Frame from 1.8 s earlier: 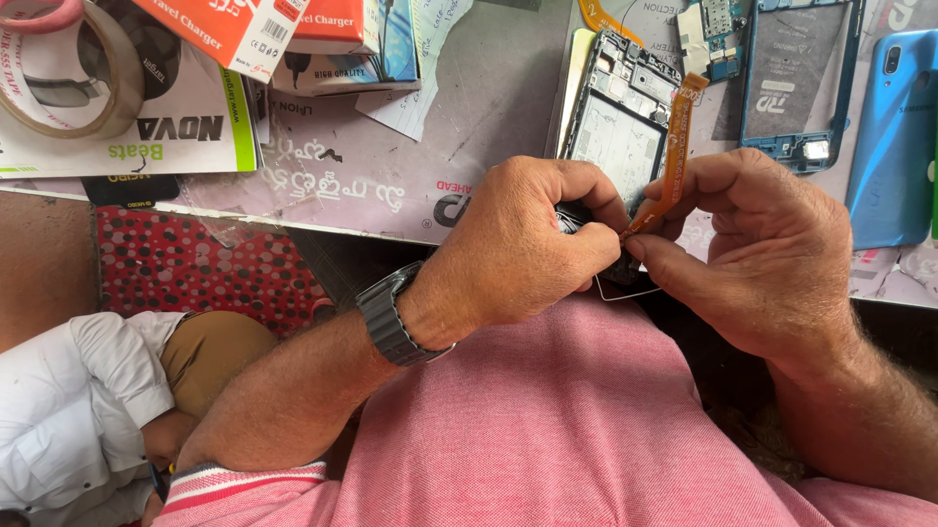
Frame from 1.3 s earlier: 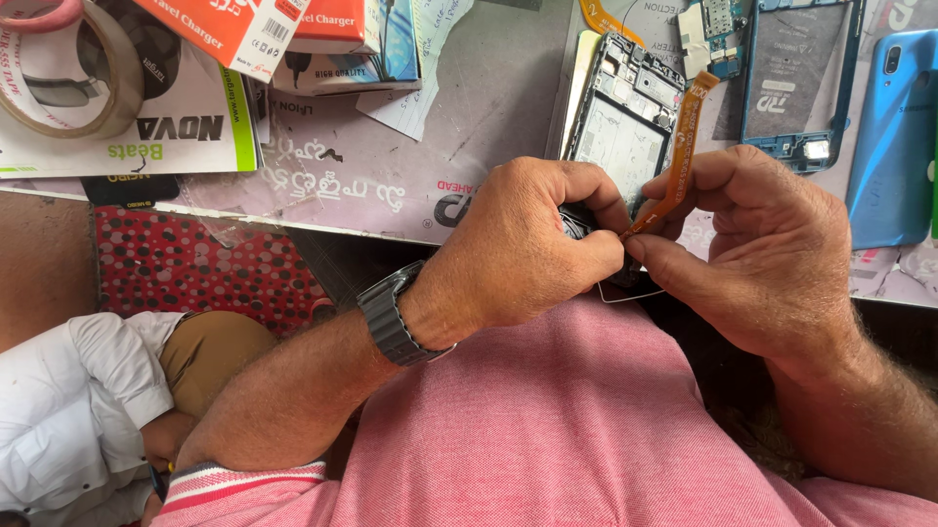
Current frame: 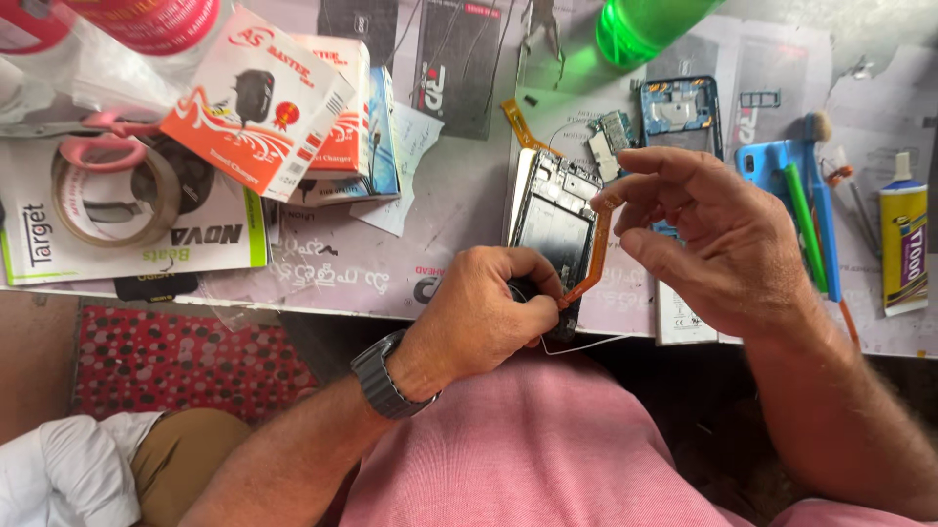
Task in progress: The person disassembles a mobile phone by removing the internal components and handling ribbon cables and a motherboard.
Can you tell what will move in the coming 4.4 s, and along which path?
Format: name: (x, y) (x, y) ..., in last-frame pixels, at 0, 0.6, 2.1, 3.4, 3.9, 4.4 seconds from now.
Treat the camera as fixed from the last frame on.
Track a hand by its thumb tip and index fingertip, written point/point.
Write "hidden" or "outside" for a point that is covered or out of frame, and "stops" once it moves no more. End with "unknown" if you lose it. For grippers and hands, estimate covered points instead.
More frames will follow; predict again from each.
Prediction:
orange ribbon cable marked 1: (598, 252) hidden (564, 258) (584, 256) (581, 259) (576, 264)
left hand: (550, 302)/(561, 307) (546, 309)/(553, 309) (575, 285)/(573, 271) (548, 311)/(562, 309) stops
right hand: (631, 233)/(632, 156) (660, 263)/(610, 239) (596, 281)/(577, 268) (575, 308)/(577, 279) (573, 307)/(587, 278) (573, 308)/(586, 271)

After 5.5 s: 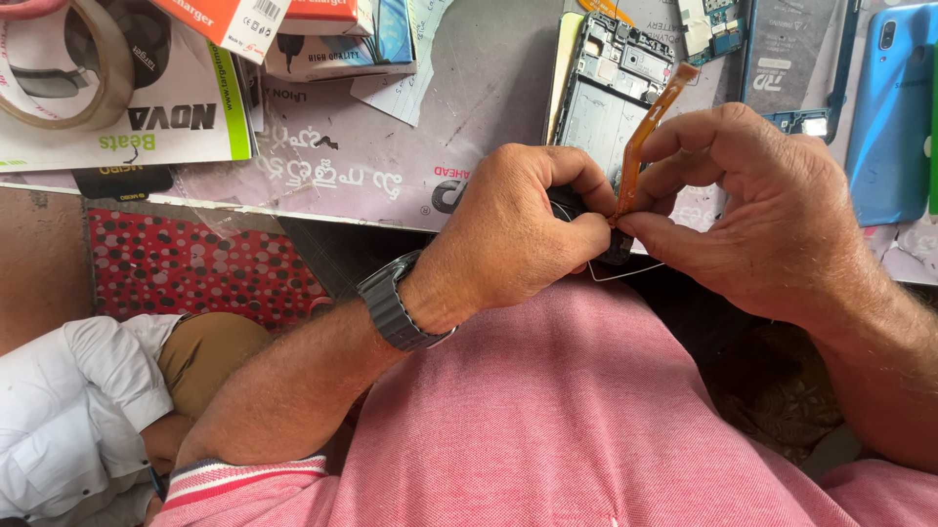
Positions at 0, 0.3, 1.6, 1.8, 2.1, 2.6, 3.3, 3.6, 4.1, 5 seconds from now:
orange ribbon cable marked 1: (636, 143) (635, 142) (604, 143) (606, 138) (606, 141) (619, 142) (614, 143) (615, 146) stops

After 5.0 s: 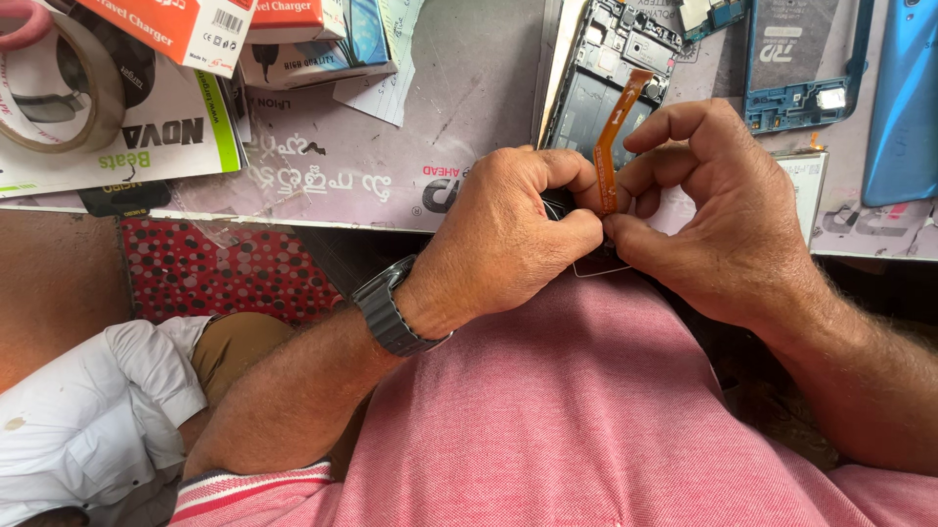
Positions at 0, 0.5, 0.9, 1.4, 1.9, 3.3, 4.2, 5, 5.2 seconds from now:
opened black phone chassis: (601, 123) (600, 126) (600, 130) (596, 133) (607, 251) (594, 165) (605, 160) stops
orange ribbon cable marked 1: (604, 143) (606, 149) (613, 139) (605, 150) (614, 256) (595, 165) (600, 164) (604, 175) (603, 172)
left hand: (589, 219)/(595, 212) (584, 225)/(596, 214) (588, 225)/(599, 217) (591, 229)/(598, 221) (610, 311)/(616, 309) (593, 260)/(602, 251) (593, 254)/(589, 247) (597, 259)/(596, 251) (599, 257)/(601, 253)
right hand: (619, 224)/(642, 143) (620, 223)/(638, 142) (623, 219)/(647, 137) (617, 225)/(643, 145) (615, 311)/(633, 263) (623, 255)/(659, 171) stops

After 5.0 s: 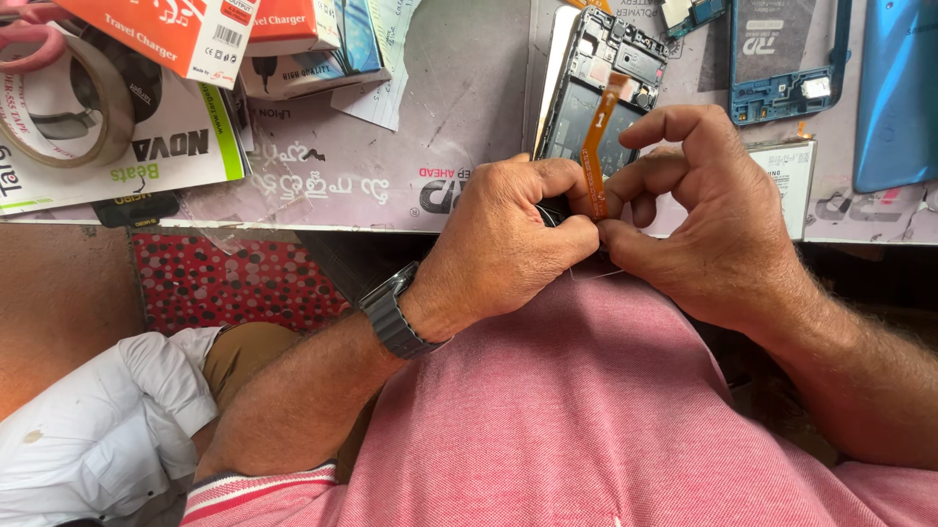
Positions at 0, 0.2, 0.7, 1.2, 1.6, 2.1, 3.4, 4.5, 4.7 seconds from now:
opened black phone chassis: (592, 129) (593, 129) (596, 127) (601, 128) (621, 124) (611, 133) (586, 121) (574, 134) (571, 132)
orange ribbon cable marked 1: (591, 146) (590, 144) (593, 140) (588, 132) (605, 128) (592, 138) (581, 148) stops
blue phone motherboard: (692, 10) (692, 10) (692, 10) (692, 10) (692, 10) (692, 10) (692, 10) outside outside
left hand: (586, 227)/(585, 220) (587, 225)/(590, 221) (585, 220)/(588, 214) (574, 207)/(610, 159) (582, 211)/(581, 40) (585, 170)/(574, 75) (576, 154)/(590, 109) (565, 155)/(574, 113) (559, 152)/(567, 111)
right hand: (610, 228)/(632, 142) (612, 229)/(637, 139) (613, 228)/(638, 141) (677, 178)/(693, 127) (650, 151)/(681, 133) (640, 163)/(679, 138) (836, 126)/(881, 70) (713, 57)/outside (717, 59)/outside

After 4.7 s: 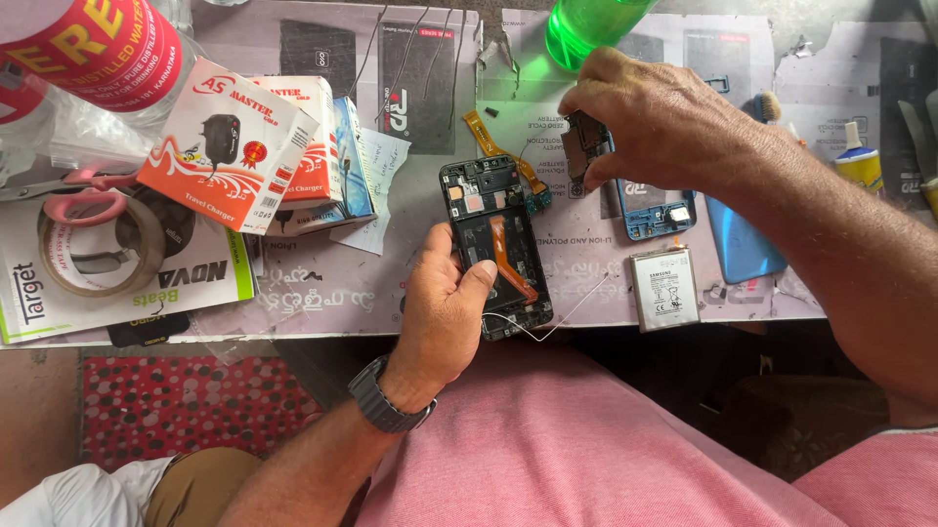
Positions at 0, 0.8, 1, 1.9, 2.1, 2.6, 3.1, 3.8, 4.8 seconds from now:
opened black phone chassis: (497, 247) (499, 246) (501, 244) (516, 264) (520, 265) (525, 268) (526, 269) (529, 273) (531, 277)
orange ribbon cable marked 1: (503, 261) (509, 266) (505, 257) (516, 278) (514, 281) (509, 290) stops
blue phone motherboard: (586, 148) (653, 137) (642, 142) (519, 202) (526, 208) (535, 220) (532, 217) (537, 219) (544, 221)
amber flex cable with small blue board: (491, 148) (622, 136) (590, 109) (466, 172) (519, 208) (519, 188) (549, 197) (552, 208) (616, 211)
left hand: (490, 262)/(492, 233) (494, 259)/(496, 228) (494, 260)/(496, 225) (502, 276)/(514, 228) (502, 276)/(517, 225) (503, 263)/(513, 225) (509, 262)/(522, 225) (511, 240)/(521, 249) (511, 242)/(529, 242)
right hand: (588, 192)/(570, 116) (653, 152)/(649, 126) (668, 133)/(662, 111) (547, 207)/(564, 200) (558, 211)/(569, 213) (566, 226)/(578, 224) (562, 226)/(584, 230) (607, 170)/(594, 153) (521, 179)/(517, 184)

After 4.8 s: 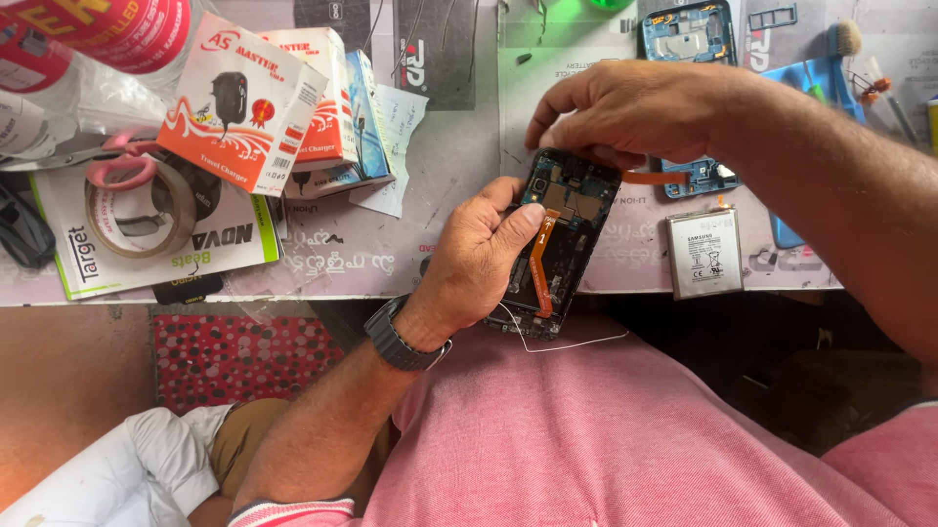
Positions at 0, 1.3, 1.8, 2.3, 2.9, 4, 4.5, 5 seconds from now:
opened black phone chassis: (555, 246) (546, 229) (552, 232) (550, 231) (548, 234) (544, 226) stops
orange ribbon cable marked 1: (536, 261) (532, 244) (542, 249) (542, 247) (539, 250) (532, 243) stops
blue phone motherboard: (573, 187) (553, 169) (561, 175) (564, 173) (560, 175) (547, 165) stops
amber flex cable with small blue board: (652, 177) (595, 280) (591, 282) (588, 280) (593, 280) (604, 275) (603, 269) (612, 267)
left hand: (536, 208)/(555, 209) (522, 194)/(537, 189) (533, 198)/(545, 193) (539, 208)/(546, 196) (534, 198)/(544, 201) (526, 184)/(536, 178) (515, 183)/(525, 172) (520, 183)/(533, 171)
right hand: (551, 142)/(546, 148) (622, 222)/(641, 189) (572, 214)/(590, 151) (580, 205)/(594, 148) (574, 211)/(590, 152) (596, 223)/(604, 157) (607, 210)/(618, 182) (616, 214)/(623, 186)

